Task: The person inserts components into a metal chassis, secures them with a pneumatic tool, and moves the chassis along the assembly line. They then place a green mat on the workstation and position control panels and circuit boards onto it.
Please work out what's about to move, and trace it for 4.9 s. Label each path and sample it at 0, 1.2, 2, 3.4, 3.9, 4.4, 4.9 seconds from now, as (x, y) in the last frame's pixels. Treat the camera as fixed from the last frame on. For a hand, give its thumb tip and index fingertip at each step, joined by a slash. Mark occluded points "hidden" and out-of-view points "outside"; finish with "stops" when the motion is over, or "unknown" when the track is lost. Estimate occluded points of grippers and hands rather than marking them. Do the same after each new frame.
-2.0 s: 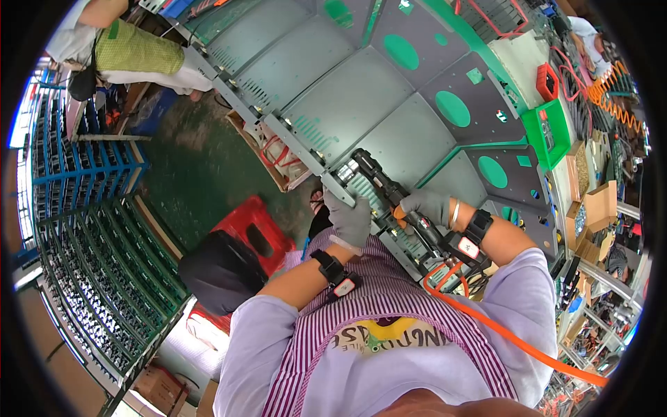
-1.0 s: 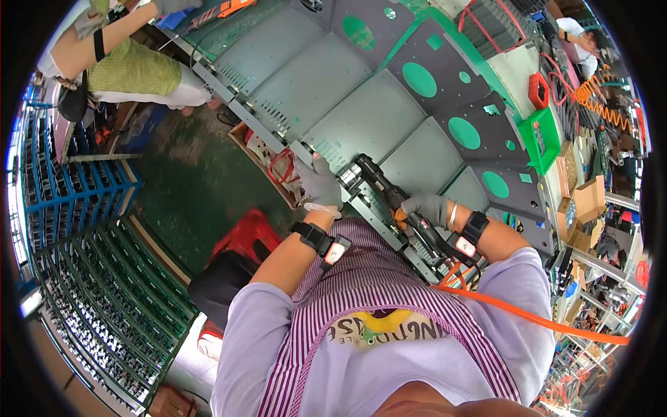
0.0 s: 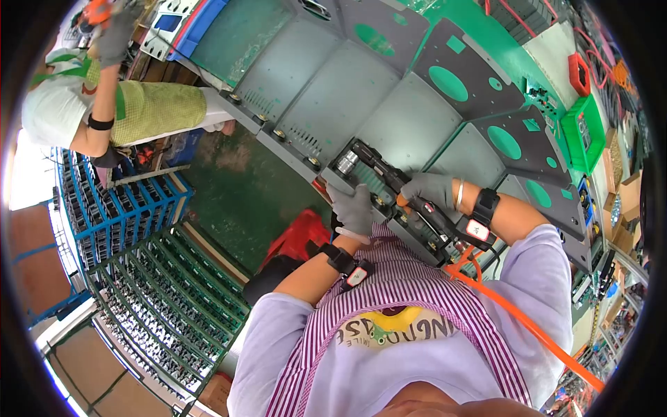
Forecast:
black pneumatic angle wrench: (398, 183) (374, 164) (331, 133) (300, 116) (289, 94) (267, 92) (260, 98)
left hand: (359, 184)/(335, 179) (293, 135)/(283, 139) (307, 146)/(282, 141) (234, 101)/(234, 103) (244, 104)/(235, 108) (253, 108)/(239, 108) (255, 107)/(237, 109)
right hand: (401, 199)/(406, 207) (376, 177)/(380, 188) (328, 140)/(334, 149) (299, 125)/(304, 138) (287, 98)/(292, 113) (263, 101)/(270, 110) (255, 98)/(261, 109)

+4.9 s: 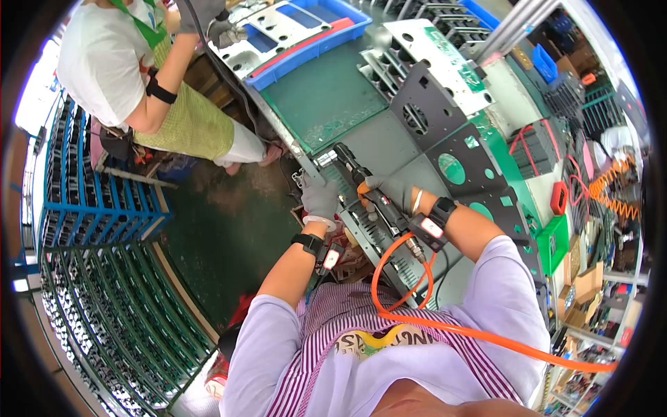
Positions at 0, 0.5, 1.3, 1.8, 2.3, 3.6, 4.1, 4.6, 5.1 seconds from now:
black pneumatic angle wrench: (370, 191) (536, 330) (628, 304) (626, 265) hidden hidden hidden hidden hidden
grey L-shaped metal chassis: hidden (476, 325) (476, 325) (476, 325) (476, 325) (485, 315) (480, 327) (515, 394) (513, 399)
left hand: (329, 183)/(305, 175) (306, 230)/(303, 225) (450, 358)/(446, 349) (468, 347)/(462, 338) (451, 375)/(448, 364) (449, 374)/(451, 369) (449, 368)/(456, 352) (522, 398)/(515, 393) (522, 389)/(514, 388)
right hand: (366, 189)/(366, 201) (521, 353)/(527, 341) unknown

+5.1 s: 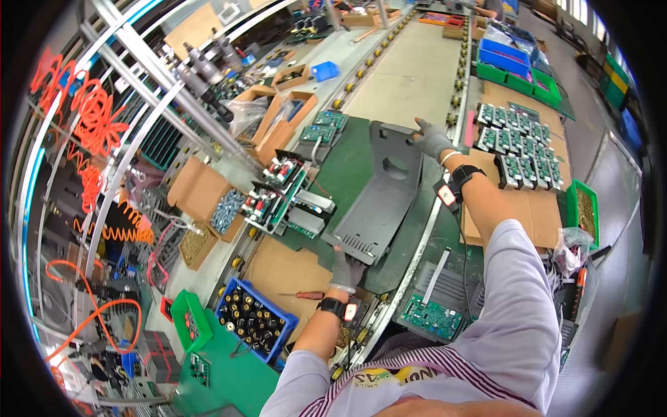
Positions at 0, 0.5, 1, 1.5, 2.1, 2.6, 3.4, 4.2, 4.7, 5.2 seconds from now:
dark green pallet mat with electronics: (349, 188) (348, 194) (377, 152) (427, 37) stops
dark green pallet mat: hidden hidden hidden hidden (575, 292) (575, 292) (575, 292) (570, 292) (572, 293) (597, 325)
left hand: (334, 246)/(353, 240) (352, 265)/(364, 277) (397, 201)/(396, 209) (429, 200)/(429, 193) (443, 396)/(453, 369) (567, 399)/(567, 391) (596, 354)/(593, 353) (541, 276)/(536, 270) (544, 286)/(535, 292) (586, 322)/(577, 328)
right hand: (414, 136)/(418, 120) (503, 290)/(499, 269) (562, 361)/(566, 343) (554, 409)/(560, 395) (573, 399)/(575, 392) (559, 393)/(557, 390) (585, 363)/(583, 362) (569, 334)/(569, 335) (578, 338)/(573, 342) (602, 353)/(594, 360)

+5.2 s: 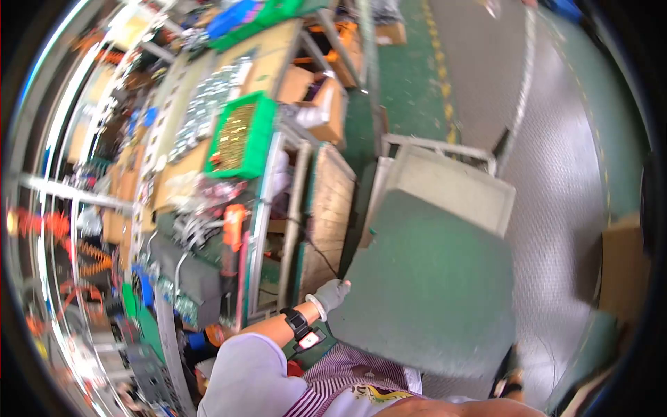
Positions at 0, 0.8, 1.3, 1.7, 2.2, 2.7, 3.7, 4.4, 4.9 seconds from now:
dark green pallet mat: (429, 287) (218, 228) (119, 244) (139, 229) (161, 227) (156, 228) (163, 226) stops
grey control panel with circuit board: (152, 250) (152, 250) (152, 250) (152, 250) (152, 250) (152, 250) (153, 252) (122, 251) (144, 259)
grey control panel with circuit board: (161, 261) (161, 261) hidden hidden hidden hidden (146, 261) (101, 231) (130, 244)
left hand: (351, 281)/(343, 289) (117, 353)/(122, 341) (122, 326)/(130, 325) (132, 298)/(138, 298) (132, 280)/(139, 282) (135, 269)/(137, 268) (143, 269)/(140, 252) (110, 253)/(117, 252) (131, 249)/(135, 251)
right hand: (516, 330)/(505, 334) (479, 326)/(478, 298) (55, 204)/(70, 208) (104, 173)/(112, 167) (141, 170)/(149, 166) (120, 202)/(124, 197) (147, 278)/(145, 260) (103, 238)/(107, 228) (131, 236)/(138, 235)

